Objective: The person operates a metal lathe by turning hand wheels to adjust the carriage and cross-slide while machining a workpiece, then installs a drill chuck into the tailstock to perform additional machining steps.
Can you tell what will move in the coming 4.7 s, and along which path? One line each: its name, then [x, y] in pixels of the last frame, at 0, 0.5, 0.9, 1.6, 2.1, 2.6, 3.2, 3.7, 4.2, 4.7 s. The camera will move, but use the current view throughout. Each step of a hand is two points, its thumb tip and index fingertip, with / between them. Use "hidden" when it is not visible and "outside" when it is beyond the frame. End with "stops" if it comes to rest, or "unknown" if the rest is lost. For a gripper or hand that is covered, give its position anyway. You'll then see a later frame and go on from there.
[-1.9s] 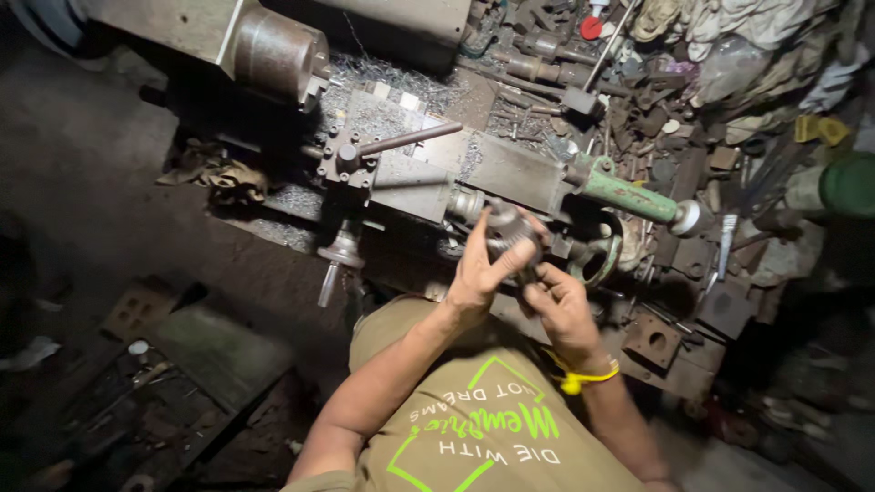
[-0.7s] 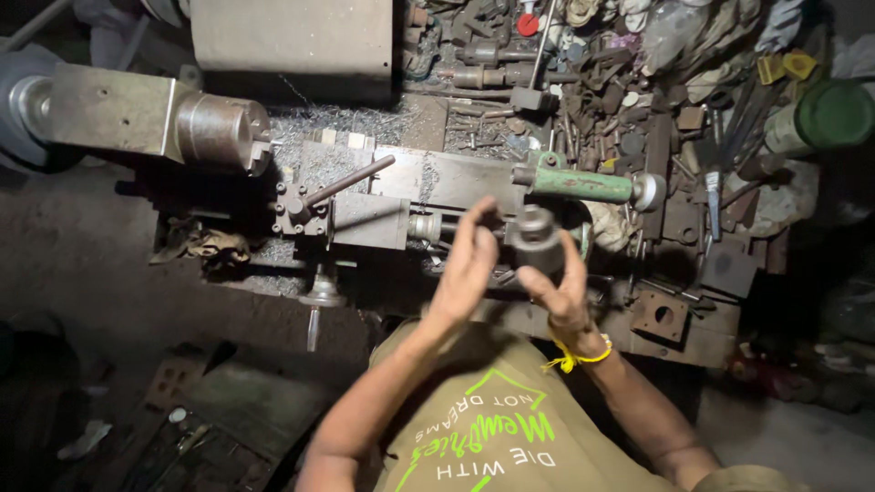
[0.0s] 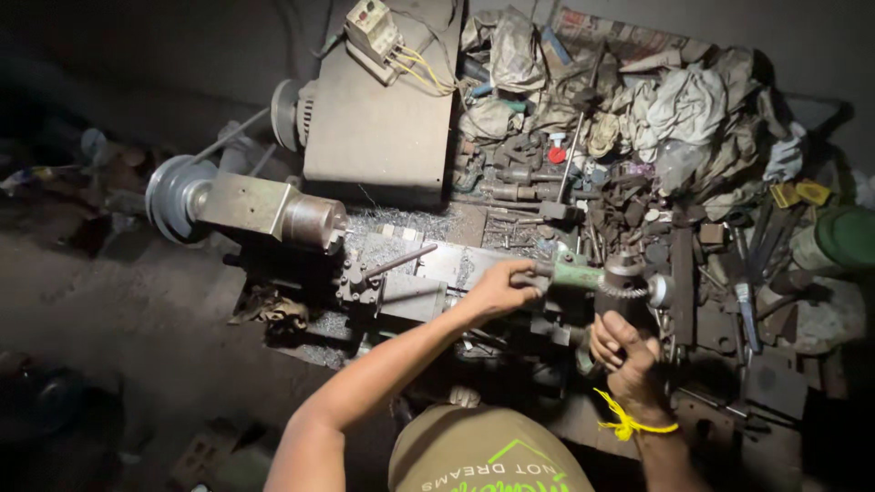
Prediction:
steel drill chuck with tapered shank: [623, 297] [621, 307] [630, 313] [638, 312] [639, 316] [619, 319] [626, 324] [645, 319] [523, 300] [473, 264]
left hand: [538, 295]/[548, 273] [498, 264]/[533, 269] [486, 273]/[524, 272] [568, 260]/[552, 215] [499, 216]/[509, 206] [553, 281]/[544, 231] [508, 199]/[543, 211] [519, 219]/[515, 212] [512, 265]/[521, 270] [460, 239]/[456, 241]
right hand: [614, 315]/[617, 346] [614, 331]/[618, 355] [623, 336]/[627, 359] [629, 337]/[632, 364] [639, 338]/[634, 364] [615, 340]/[611, 353] [626, 344]/[611, 356] [648, 345]/[630, 349] [528, 326]/[535, 273] [671, 317]/[669, 308]

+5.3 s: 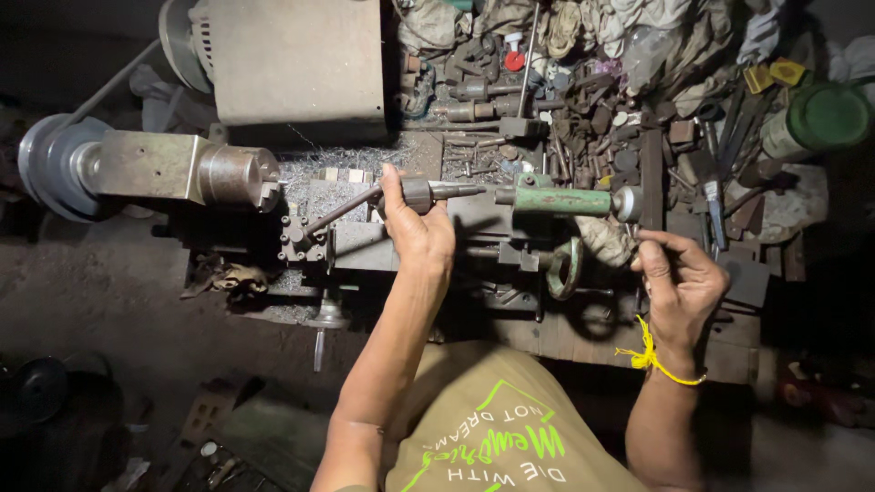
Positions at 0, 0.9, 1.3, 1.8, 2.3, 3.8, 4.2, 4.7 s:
steel drill chuck with tapered shank: [417, 194] [463, 199] [460, 192] [460, 191] [467, 201] stops
left hand: [387, 172]/[392, 172] [443, 171]/[449, 177] [439, 167]/[443, 170] [477, 228]/[433, 207] [473, 203]/[488, 188] [476, 198]/[490, 184] [476, 202]/[489, 190] [486, 199]/[492, 188]
right hand: [647, 243]/[647, 233] [649, 209]/[658, 192] [613, 214]/[624, 188] [617, 229]/[627, 190] [628, 224]/[629, 191] [635, 239]/[629, 229] [628, 214]/[613, 188] [644, 209]/[637, 183]

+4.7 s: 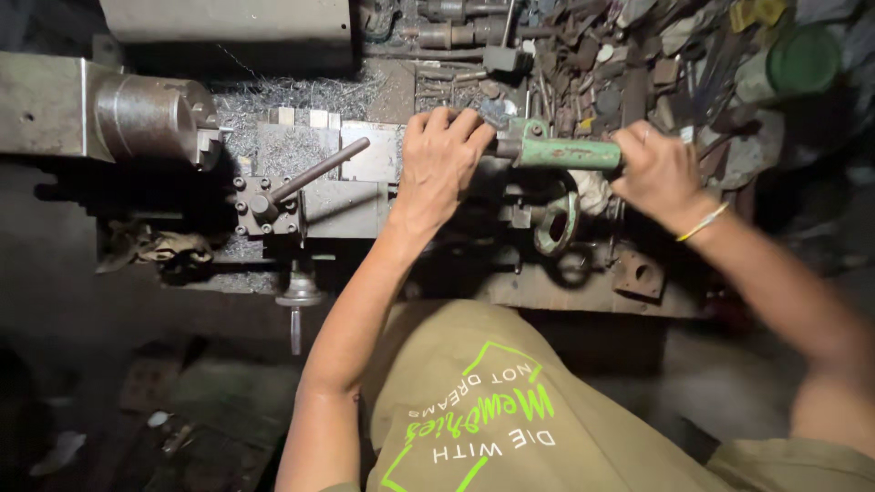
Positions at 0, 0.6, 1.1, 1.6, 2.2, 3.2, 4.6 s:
right hand: [630, 161]/[627, 132] [626, 162]/[623, 142] [614, 181]/[621, 150] [628, 152]/[625, 139] [631, 186]/[631, 143] [646, 137]/[622, 136] [645, 149]/[639, 126]

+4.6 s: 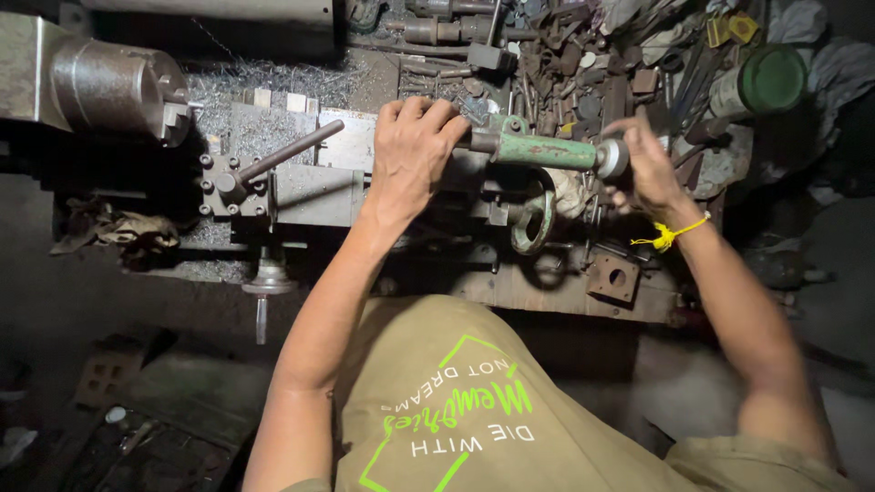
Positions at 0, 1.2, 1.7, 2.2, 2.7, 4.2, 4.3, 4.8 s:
right hand: [627, 146]/[622, 122] [628, 151]/[613, 124] [652, 172]/[624, 128] [630, 123]/[597, 144] [630, 172]/[610, 140] [629, 123]/[591, 151] [617, 128]/[595, 159] [617, 130]/[597, 152]

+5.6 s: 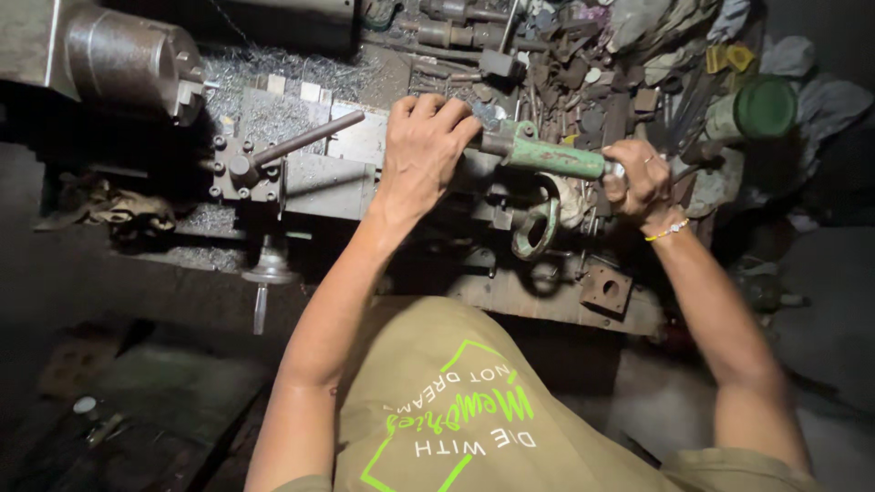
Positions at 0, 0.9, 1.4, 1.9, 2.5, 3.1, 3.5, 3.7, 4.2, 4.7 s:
left hand: [458, 139]/[474, 123] [467, 140]/[484, 123] [466, 140]/[483, 125] [463, 140]/[479, 126] [463, 144]/[481, 127] [464, 143]/[484, 126] [462, 141]/[480, 123] [464, 140]/[482, 122] [472, 170]/[485, 129] [581, 208]/[618, 175]
right hand: [609, 166]/[608, 150] [616, 147]/[596, 158] [611, 144]/[593, 164] [610, 155]/[602, 151] [612, 151]/[603, 166] [611, 154]/[598, 177] [630, 141]/[608, 155] [614, 140]/[595, 161] [620, 148]/[604, 159] [565, 73]/[548, 48]

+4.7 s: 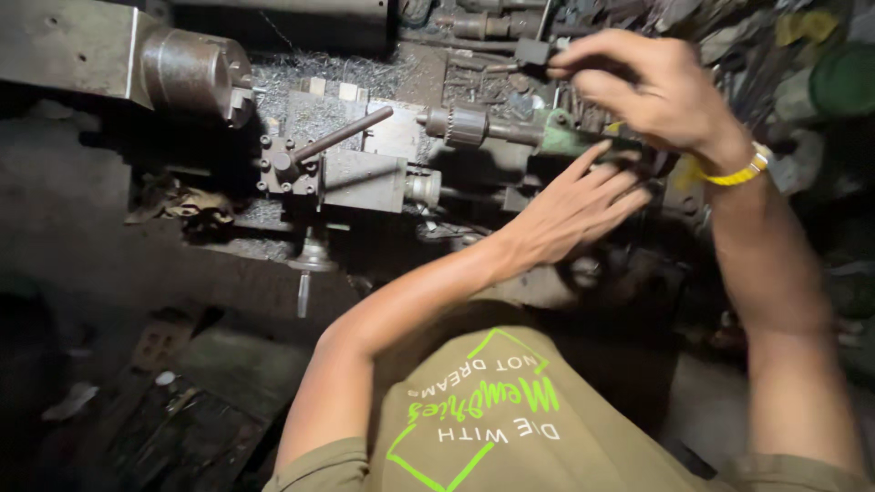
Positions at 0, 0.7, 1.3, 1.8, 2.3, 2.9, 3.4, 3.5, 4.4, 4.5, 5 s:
steel drill chuck with tapered shank: [462, 126] [452, 127] [439, 128] [462, 135] [459, 127] [480, 141] [477, 138] [477, 141] [473, 139] [491, 138] [483, 152]
left hand: [611, 216]/[650, 182] [659, 170]/[679, 140] [662, 169]/[675, 141] [658, 163]/[663, 137] [662, 161]/[663, 134] [436, 155]/[453, 102] [442, 121]/[445, 128] [444, 128]/[447, 135] [434, 122]/[441, 121] [457, 124]/[467, 121] [396, 149]/[387, 100]
right hand: [587, 81]/[570, 57] [446, 153]/[435, 120] [435, 154]/[426, 133] [455, 156]/[442, 128] [452, 156]/[464, 126] [680, 141]/[680, 135] [705, 178]/[703, 176] [702, 179]/[700, 177] [694, 173]/[695, 169] [690, 167]/[691, 160] [693, 187]/[691, 181]

